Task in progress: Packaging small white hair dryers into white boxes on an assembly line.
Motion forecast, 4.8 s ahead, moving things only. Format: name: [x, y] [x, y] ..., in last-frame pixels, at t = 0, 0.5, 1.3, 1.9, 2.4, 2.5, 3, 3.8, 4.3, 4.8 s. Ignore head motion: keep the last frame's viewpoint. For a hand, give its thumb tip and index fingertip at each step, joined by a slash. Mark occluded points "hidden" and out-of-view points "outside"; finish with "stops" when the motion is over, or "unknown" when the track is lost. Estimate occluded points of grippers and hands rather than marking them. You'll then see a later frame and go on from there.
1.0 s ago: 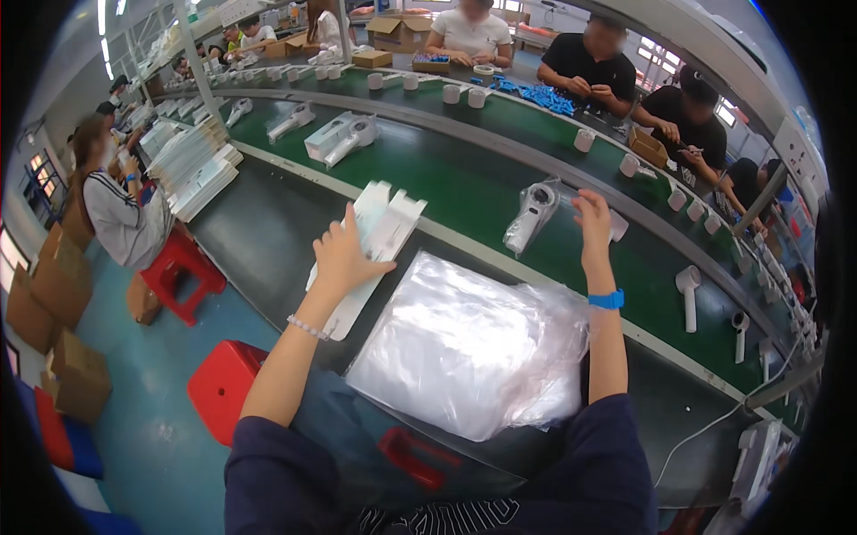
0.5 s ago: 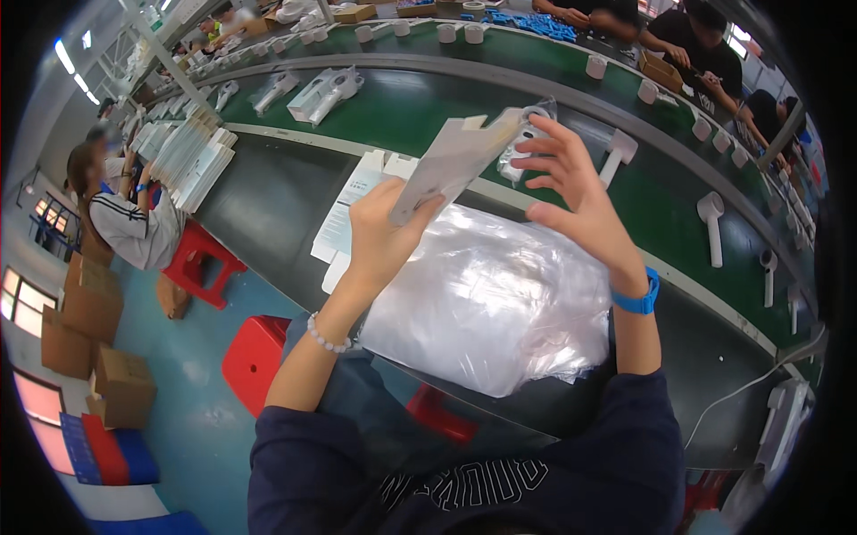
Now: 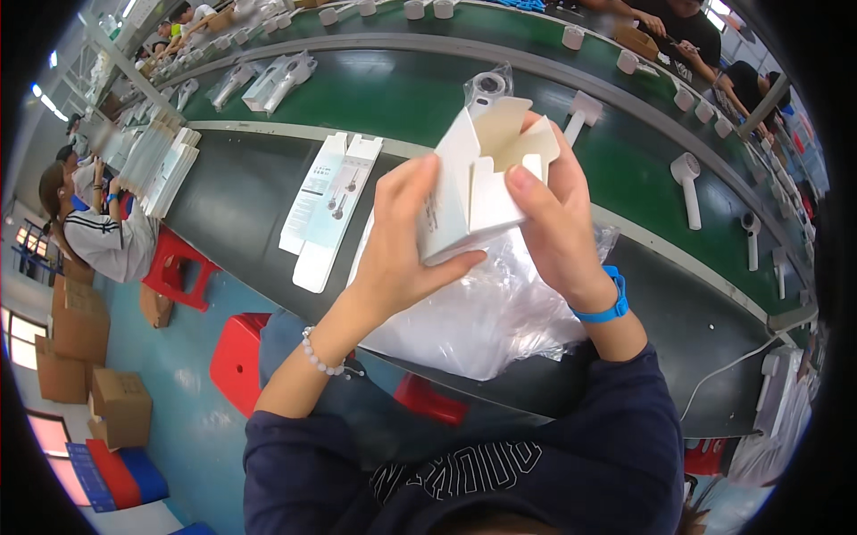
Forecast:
white cardboard product box: [479, 181] [470, 249] [455, 240] [459, 229] [339, 69] [339, 90] stops
small white hair dryer: [580, 118] [580, 118] [580, 118] [580, 118] [518, 107] [512, 106] [518, 97] [532, 139] [664, 315] [631, 395]
clear plastic bag: [462, 325] [462, 325] [462, 325] [462, 325] [462, 325] [462, 325] [462, 325] [462, 325] [456, 337] [465, 344]
left hand: [471, 255]/[425, 154] [464, 270]/[466, 256] [465, 275]/[439, 247] [460, 264]/[448, 232] [345, 111]/[364, 76] [356, 125]/[366, 89] [501, 284]/[504, 278] [530, 352]/[559, 331] [529, 333]/[531, 328] [546, 331]/[557, 320]
right hand: [512, 172]/[509, 110] [583, 217]/[452, 149] [483, 231]/[472, 194] [491, 220]/[481, 182] [508, 86]/[531, 61] [505, 94]/[531, 71] [515, 104]/[528, 65] [550, 119]/[551, 114] [703, 332]/[700, 264] [665, 411]/[667, 348]

